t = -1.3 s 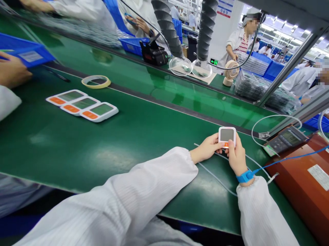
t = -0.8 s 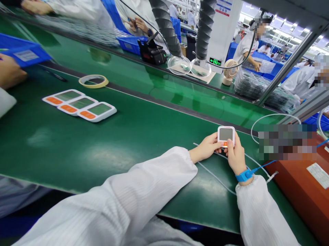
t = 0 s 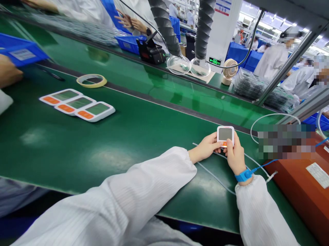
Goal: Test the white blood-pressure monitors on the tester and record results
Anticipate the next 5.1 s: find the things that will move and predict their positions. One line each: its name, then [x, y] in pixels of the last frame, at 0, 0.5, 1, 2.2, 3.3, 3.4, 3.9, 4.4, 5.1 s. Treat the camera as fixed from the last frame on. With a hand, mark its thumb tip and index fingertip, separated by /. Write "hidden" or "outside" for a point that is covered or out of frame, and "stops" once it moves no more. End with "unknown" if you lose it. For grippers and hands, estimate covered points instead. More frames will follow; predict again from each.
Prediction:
white blood-pressure monitor with orange buttons: [225, 136] [225, 136] [225, 135] [244, 137] stops
white blood-pressure monitor with orange buttons: [96, 111] [96, 111] [96, 111] [96, 111] [216, 132] [226, 143] stops
left hand: [227, 144]/[226, 136] [226, 144]/[226, 137] [227, 144]/[226, 137] [221, 141]/[219, 147] [205, 121]/[209, 123] [216, 128]/[220, 129] [219, 133]/[222, 134] stops
right hand: [228, 140]/[230, 130] [228, 140]/[230, 130] [228, 140]/[230, 130] [220, 145]/[217, 139] [225, 140]/[223, 141] [225, 140]/[223, 141] [223, 143]/[221, 144] stops

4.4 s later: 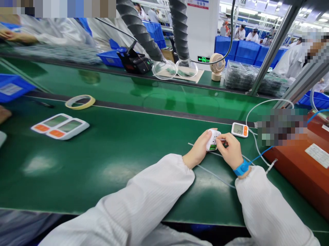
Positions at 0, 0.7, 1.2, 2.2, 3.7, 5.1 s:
left hand: [211, 131]/[217, 130] [213, 132]/[218, 129] [213, 133]/[218, 130] [215, 133]/[213, 127] [221, 143]/[217, 128] [221, 142]/[216, 128]
right hand: [218, 139]/[217, 142] [217, 140]/[216, 143] [217, 141]/[216, 143] [216, 139]/[220, 126] stops

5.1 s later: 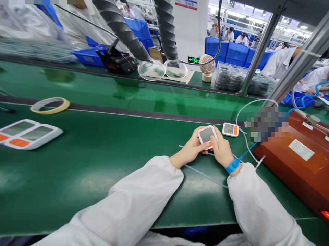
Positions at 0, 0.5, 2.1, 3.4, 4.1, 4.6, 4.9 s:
white blood-pressure monitor with orange buttons: [33, 136] [33, 136] hidden [209, 141] [206, 141] [207, 141] [203, 141]
thin translucent air tube: [209, 154] [209, 154] [201, 152] [214, 143] [211, 144] stops
right hand: [212, 137]/[212, 127] [211, 137]/[212, 127] [195, 152]/[193, 149] [203, 142]/[202, 146] [202, 144]/[202, 147] stops

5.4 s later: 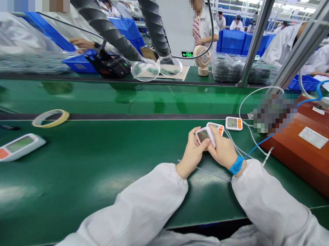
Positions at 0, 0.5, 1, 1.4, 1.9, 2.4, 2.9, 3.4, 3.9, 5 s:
white blood-pressure monitor with orange buttons: [205, 137] [210, 134] [209, 135] [209, 135] [209, 135] [209, 134] [210, 134] [210, 134] [209, 131] [236, 143]
thin translucent air tube: [210, 174] [210, 174] [210, 174] [210, 174] [210, 174] [210, 174] [210, 174] [210, 174] [210, 174] [187, 166]
left hand: [207, 137]/[201, 128] [213, 143]/[206, 125] [213, 144]/[208, 125] [213, 144]/[208, 126] [213, 143]/[207, 126] [213, 143]/[207, 126] [213, 143]/[206, 126] [213, 143]/[206, 126] [206, 136]/[207, 126] unknown
right hand: [207, 142]/[209, 126] [214, 135]/[214, 123] [214, 136]/[214, 123] [214, 135]/[214, 123] [214, 135]/[214, 123] [214, 135]/[214, 122] [214, 135]/[214, 123] [214, 135]/[214, 123] [213, 137]/[211, 123] [190, 180]/[185, 173]

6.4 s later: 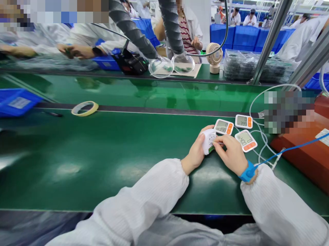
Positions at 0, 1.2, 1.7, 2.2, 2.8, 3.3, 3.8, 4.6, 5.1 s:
white blood-pressure monitor with orange buttons: [209, 141] [210, 141] [209, 142] [206, 137] [213, 135] stops
left hand: [205, 133]/[214, 127] [206, 134]/[215, 129] [206, 139]/[212, 130] [207, 132]/[205, 125] [219, 144]/[213, 127] stops
right hand: [215, 143]/[213, 145] [214, 144]/[213, 148] [214, 145]/[213, 150] [209, 150]/[210, 137] [222, 138]/[218, 128] stops

